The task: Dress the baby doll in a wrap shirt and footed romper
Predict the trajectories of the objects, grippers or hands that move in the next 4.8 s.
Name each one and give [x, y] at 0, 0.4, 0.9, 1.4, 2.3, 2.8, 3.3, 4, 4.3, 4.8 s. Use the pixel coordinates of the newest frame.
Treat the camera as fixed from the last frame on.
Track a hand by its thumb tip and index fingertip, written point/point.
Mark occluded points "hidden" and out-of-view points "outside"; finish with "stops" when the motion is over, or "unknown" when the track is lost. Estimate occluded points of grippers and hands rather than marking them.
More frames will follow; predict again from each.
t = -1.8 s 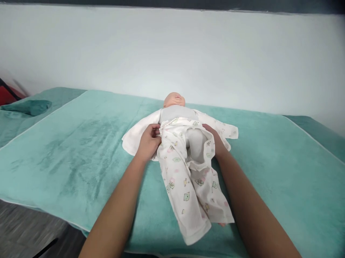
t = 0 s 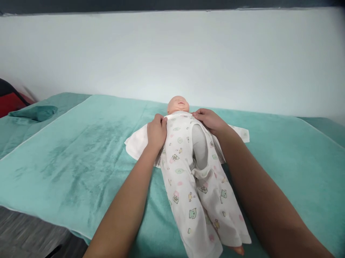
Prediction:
left hand: [165, 119]/[165, 123] [165, 121]/[167, 120] [166, 125]/[169, 120] [193, 115]/[186, 114] [175, 118]/[174, 118] [174, 115]/[175, 117] [166, 122]/[169, 121] [160, 125]/[162, 124] [160, 134]/[165, 128] outside/[203, 233]
right hand: [191, 115]/[195, 119] [190, 113]/[194, 117] [204, 128]/[201, 131] [202, 130]/[202, 131] [197, 116]/[199, 118] [193, 116]/[195, 118] [196, 118]/[194, 119] [197, 118]/[198, 121] [211, 130]/[211, 127] [231, 225]/[228, 211]

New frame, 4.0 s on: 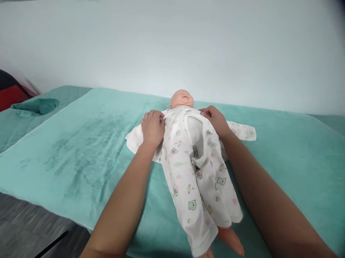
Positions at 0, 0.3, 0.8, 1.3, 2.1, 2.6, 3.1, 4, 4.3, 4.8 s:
white printed baby pants: [195, 168] [198, 168] [201, 181] [244, 248] [214, 199] outside [223, 217] [201, 186] [201, 181] [197, 175]
left hand: [163, 119]/[165, 118] [162, 129]/[167, 122] [212, 257]/[204, 229] outside/[197, 253] outside outside [206, 236]/[216, 209] [181, 138]/[178, 125] [178, 127]/[175, 121] [174, 130]/[172, 131]
right hand: [201, 113]/[202, 116] [216, 126]/[216, 122] [233, 223]/[231, 209] outside [239, 242]/[232, 229] outside outside/[260, 239] [194, 148]/[189, 131] [198, 151]/[191, 139] [203, 115]/[199, 115]

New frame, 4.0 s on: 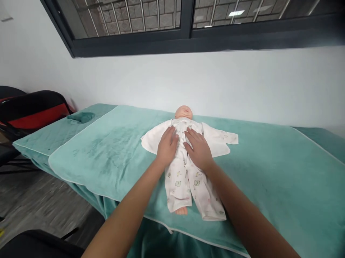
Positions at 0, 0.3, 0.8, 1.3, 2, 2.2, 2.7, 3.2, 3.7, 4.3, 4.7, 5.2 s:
left hand: [177, 135]/[176, 128] [176, 130]/[175, 127] [173, 132]/[173, 134] [170, 128]/[171, 127] [169, 133]/[171, 124] [167, 138]/[170, 130] [171, 162]/[175, 154] [172, 159]/[174, 158] [167, 159]/[168, 165] stops
right hand: [186, 143]/[183, 133] [188, 144]/[183, 137] [194, 123]/[193, 123] [196, 126]/[196, 127] [201, 131]/[198, 126] [202, 135]/[199, 134] [201, 161]/[197, 160] [201, 164]/[198, 160] [208, 157]/[206, 159] [213, 132]/[215, 133] [189, 148]/[186, 140] [186, 155]/[182, 157]

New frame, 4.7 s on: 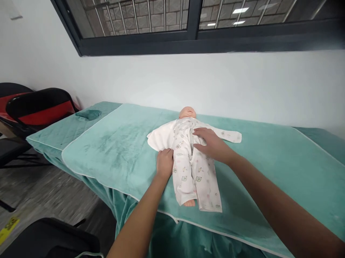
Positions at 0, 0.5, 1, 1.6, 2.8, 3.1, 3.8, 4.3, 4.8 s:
white long-sleeved baby shirt: [191, 134] [190, 135] [188, 137] [190, 135] [192, 139] [193, 138] [188, 140] stops
left hand: [172, 155]/[174, 158] [172, 156]/[174, 159] [171, 155]/[173, 158] [169, 153]/[169, 150] [173, 153]/[177, 149] [174, 154]/[179, 149] [179, 120]/[182, 121] [190, 110]/[190, 113] [190, 113]/[190, 113]
right hand: [194, 144]/[191, 138] [192, 150]/[188, 153] [179, 135]/[178, 135] [158, 134]/[152, 136] [179, 125]/[181, 124] [183, 117]/[183, 117] [192, 119]/[192, 121] [195, 113]/[193, 115] [194, 113]/[192, 115]

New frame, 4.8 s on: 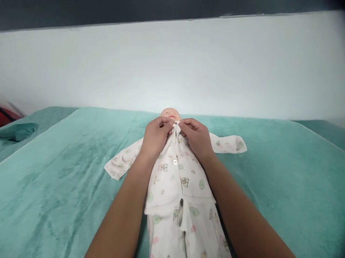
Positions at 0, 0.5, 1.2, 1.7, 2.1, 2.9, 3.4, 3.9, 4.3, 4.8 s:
left hand: [174, 125]/[174, 126] [173, 126]/[173, 123] [175, 124]/[176, 128] [169, 132]/[173, 123] [166, 130]/[174, 128] [168, 137]/[173, 137] [174, 138]/[171, 144] [176, 138]/[171, 145] [175, 142]/[173, 145] [171, 142]/[171, 145]
right hand: [180, 125]/[179, 127] [180, 126]/[177, 128] [175, 132]/[172, 134] [175, 133]/[177, 127] [177, 131]/[176, 127] [173, 140]/[185, 145] [176, 135]/[182, 142] [177, 135]/[181, 142] [176, 137]/[180, 139] [174, 142]/[177, 139]

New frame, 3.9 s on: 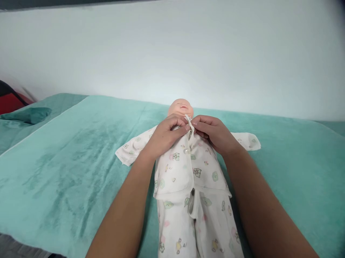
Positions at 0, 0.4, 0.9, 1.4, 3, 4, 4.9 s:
left hand: [191, 126]/[185, 134] [190, 131]/[187, 134] [186, 130]/[186, 134] [188, 132]/[186, 135] [180, 130]/[184, 124] [183, 122]/[185, 120] [183, 122]/[186, 119]
right hand: [191, 124]/[194, 131] [190, 126]/[193, 129] [189, 131]/[191, 129] [186, 136]/[190, 130] [189, 125]/[187, 119] stops

